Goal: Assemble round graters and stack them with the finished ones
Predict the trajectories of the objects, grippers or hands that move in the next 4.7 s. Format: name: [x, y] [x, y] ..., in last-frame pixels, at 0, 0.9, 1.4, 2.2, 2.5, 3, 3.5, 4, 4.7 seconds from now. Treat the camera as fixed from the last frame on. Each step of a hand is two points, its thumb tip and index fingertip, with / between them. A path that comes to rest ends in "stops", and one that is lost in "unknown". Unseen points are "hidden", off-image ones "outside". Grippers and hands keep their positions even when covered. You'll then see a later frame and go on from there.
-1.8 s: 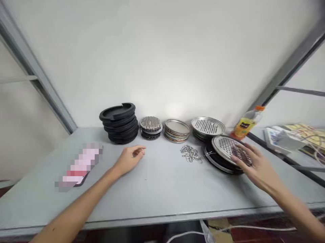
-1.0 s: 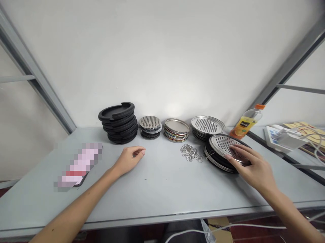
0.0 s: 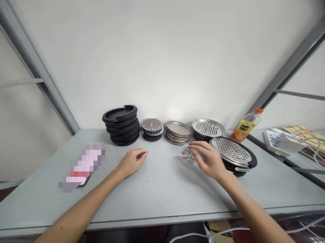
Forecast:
shallow round metal tray: [178, 128] [179, 124] [161, 136] [153, 147] [154, 151] [155, 155] stops
left hand: [147, 154]/[149, 154] [142, 151]/[146, 152] [142, 148]/[140, 134] [143, 151]/[145, 151] [148, 160]/[148, 159] [145, 156]/[147, 154] stops
right hand: [193, 152]/[187, 148] [183, 125]/[179, 124] [173, 133]/[168, 132] [158, 148]/[154, 145] [159, 142]/[155, 141] [188, 129]/[185, 126] [158, 146]/[157, 134] [156, 145]/[156, 132] [155, 142]/[156, 129]

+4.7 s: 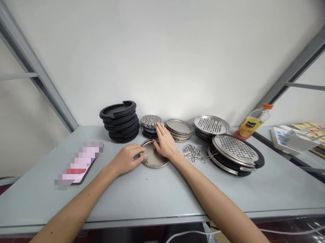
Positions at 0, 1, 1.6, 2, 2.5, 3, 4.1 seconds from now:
small toothed metal grater disc: [151, 120] [153, 120] [150, 135] [148, 134] [152, 142] [153, 146] [154, 147]
left hand: [145, 155]/[147, 151] [144, 155]/[146, 151] [138, 144]/[138, 143] [138, 144]/[139, 143] [139, 145]/[140, 144] [139, 147]/[141, 148] [144, 155]/[146, 157]
right hand: [155, 140]/[155, 126] [162, 133]/[161, 120] [164, 134]/[160, 133] [163, 135]/[159, 135] [166, 141]/[162, 142] [164, 142]/[162, 138] [166, 140]/[163, 142]

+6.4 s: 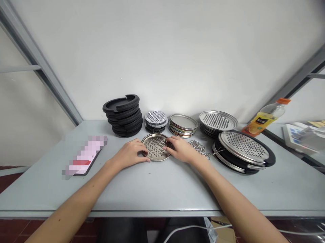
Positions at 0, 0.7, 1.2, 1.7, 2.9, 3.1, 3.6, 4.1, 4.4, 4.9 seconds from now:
shallow round metal tray: [156, 147] [157, 147] [160, 156] [160, 157] [158, 159] stops
small toothed metal grater disc: [156, 148] [157, 148] [160, 156] [160, 157] [158, 160] stops
left hand: [150, 161]/[148, 155] [147, 147]/[145, 148] [149, 149]/[150, 148] [154, 166]/[154, 140] [151, 181]/[157, 143] [151, 180]/[156, 142] [154, 179]/[156, 143] stops
right hand: [164, 147]/[165, 143] [163, 148]/[163, 141] [159, 152]/[156, 143] [166, 140]/[165, 145] [161, 149]/[157, 144] [158, 155]/[156, 142] [156, 154]/[155, 143] [158, 153]/[155, 144] [160, 153]/[155, 144] [161, 152]/[154, 145]

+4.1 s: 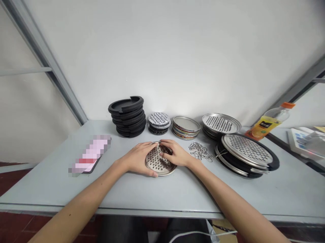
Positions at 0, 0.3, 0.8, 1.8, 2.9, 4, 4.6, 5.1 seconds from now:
shallow round metal tray: [161, 159] [161, 159] [161, 159] [160, 159] [161, 159] [160, 151] stops
small toothed metal grater disc: [161, 159] [161, 160] [161, 160] [161, 160] [161, 160] [160, 152] stops
left hand: [156, 178]/[158, 143] [157, 178]/[159, 143] [156, 177]/[159, 144] [156, 178]/[159, 143] [156, 179]/[157, 138] [154, 166]/[155, 138] stops
right hand: [161, 154]/[157, 144] [163, 153]/[158, 145] [164, 153]/[157, 146] [164, 146]/[157, 146] [163, 142]/[158, 147] [166, 142]/[163, 139] [165, 144]/[163, 137] [164, 145]/[164, 136]

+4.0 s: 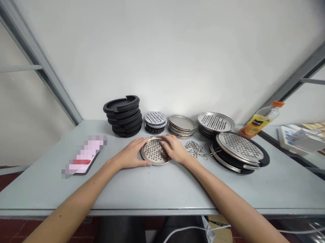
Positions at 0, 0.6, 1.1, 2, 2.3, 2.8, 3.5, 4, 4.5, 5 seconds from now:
perforated round metal lid: [216, 122] [216, 122] [216, 122] [216, 122] [216, 122] [216, 122] [216, 122] [216, 122] [212, 119] [194, 112]
left hand: [150, 166]/[151, 138] [151, 165]/[151, 140] [150, 165]/[151, 139] [150, 160]/[151, 138] stops
right hand: [162, 142]/[159, 139] [161, 144]/[159, 137] [161, 145]/[160, 135] [169, 137]/[167, 137] [186, 126]/[183, 122] [190, 125]/[194, 117] [187, 125]/[196, 118] [189, 125]/[198, 117] [186, 127]/[195, 117] [185, 130]/[188, 120]

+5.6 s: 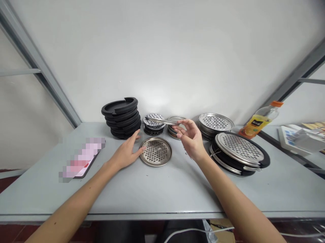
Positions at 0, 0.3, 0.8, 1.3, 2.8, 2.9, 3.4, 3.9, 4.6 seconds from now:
perforated round metal lid: [162, 122] [157, 127] [154, 134] [154, 134] [153, 140] [155, 141] [156, 148] [155, 151] [155, 151]
left hand: [144, 147]/[140, 130] [143, 145]/[137, 127] [137, 137]/[138, 131] [136, 140]/[140, 137] [144, 147]/[141, 129] [146, 154]/[142, 131] [148, 163]/[147, 139] [149, 166]/[148, 141] [149, 168]/[152, 145]
right hand: [177, 134]/[182, 124] [176, 137]/[181, 125] [174, 141]/[175, 128] [175, 135]/[175, 123] [163, 154]/[166, 128] [165, 155]/[166, 130] [166, 160]/[166, 136] [166, 164]/[164, 140] [158, 170]/[156, 142]

